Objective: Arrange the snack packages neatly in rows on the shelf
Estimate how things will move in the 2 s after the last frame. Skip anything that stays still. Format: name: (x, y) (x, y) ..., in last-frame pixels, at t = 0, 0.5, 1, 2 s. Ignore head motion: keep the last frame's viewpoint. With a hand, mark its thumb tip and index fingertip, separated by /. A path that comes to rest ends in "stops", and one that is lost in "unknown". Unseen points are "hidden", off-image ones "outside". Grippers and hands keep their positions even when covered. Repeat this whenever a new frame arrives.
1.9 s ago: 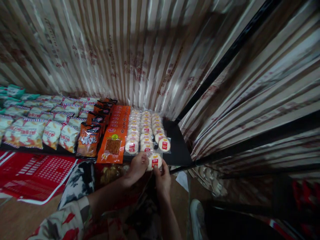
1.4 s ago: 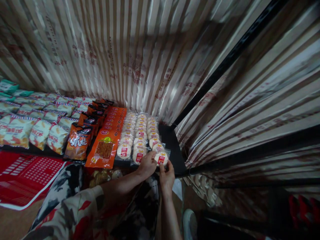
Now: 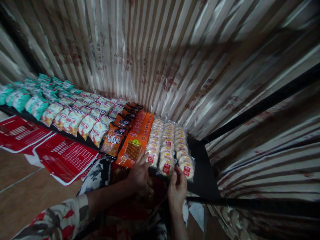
left hand: (147, 170)/(152, 164) (133, 154)/(136, 148) (134, 155)/(137, 146) (135, 155)/(137, 147)
right hand: (175, 172)/(176, 167) (140, 167)/(141, 160) (137, 145)/(142, 140) (144, 137)/(148, 135)

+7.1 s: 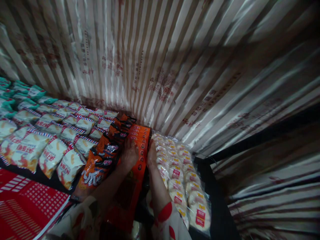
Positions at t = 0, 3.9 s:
left hand: (136, 147)/(133, 140) (141, 142)/(141, 135)

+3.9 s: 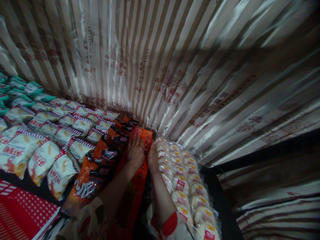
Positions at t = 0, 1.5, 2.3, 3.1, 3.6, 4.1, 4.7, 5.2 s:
left hand: (142, 147)/(142, 139) (139, 150)/(136, 143) (138, 151)/(136, 143) (138, 151)/(136, 142) (142, 157)/(139, 148) (140, 160)/(138, 150) stops

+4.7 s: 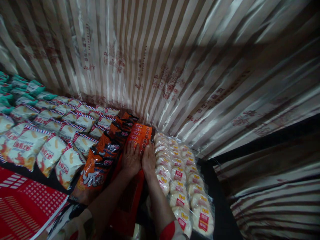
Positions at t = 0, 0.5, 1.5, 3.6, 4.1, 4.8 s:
right hand: (148, 146)/(149, 141) (143, 155)/(143, 146) (142, 155)/(145, 147) unknown

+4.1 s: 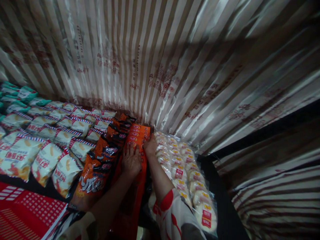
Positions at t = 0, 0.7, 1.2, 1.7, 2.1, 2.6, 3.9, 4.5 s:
right hand: (148, 140)/(150, 134) (149, 137)/(150, 135) (150, 137)/(150, 135) (142, 143)/(146, 133) (145, 138)/(150, 131) (147, 139)/(153, 132) (146, 140)/(149, 130) (142, 179)/(141, 160)

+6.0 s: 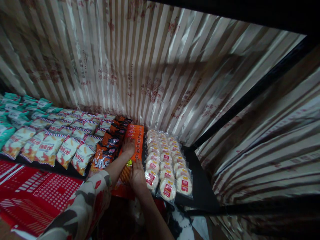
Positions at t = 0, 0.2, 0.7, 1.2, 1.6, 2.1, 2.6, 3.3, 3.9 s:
left hand: (131, 143)/(134, 140) (132, 143)/(133, 139) (131, 154)/(133, 148) (129, 165)/(130, 157) stops
right hand: (134, 170)/(131, 160) (134, 171)/(133, 160) (133, 169)/(132, 160) (132, 168)/(132, 160) (142, 161)/(140, 151) (142, 153)/(141, 148) (143, 149)/(142, 146) (143, 148)/(142, 145) (142, 150)/(139, 146)

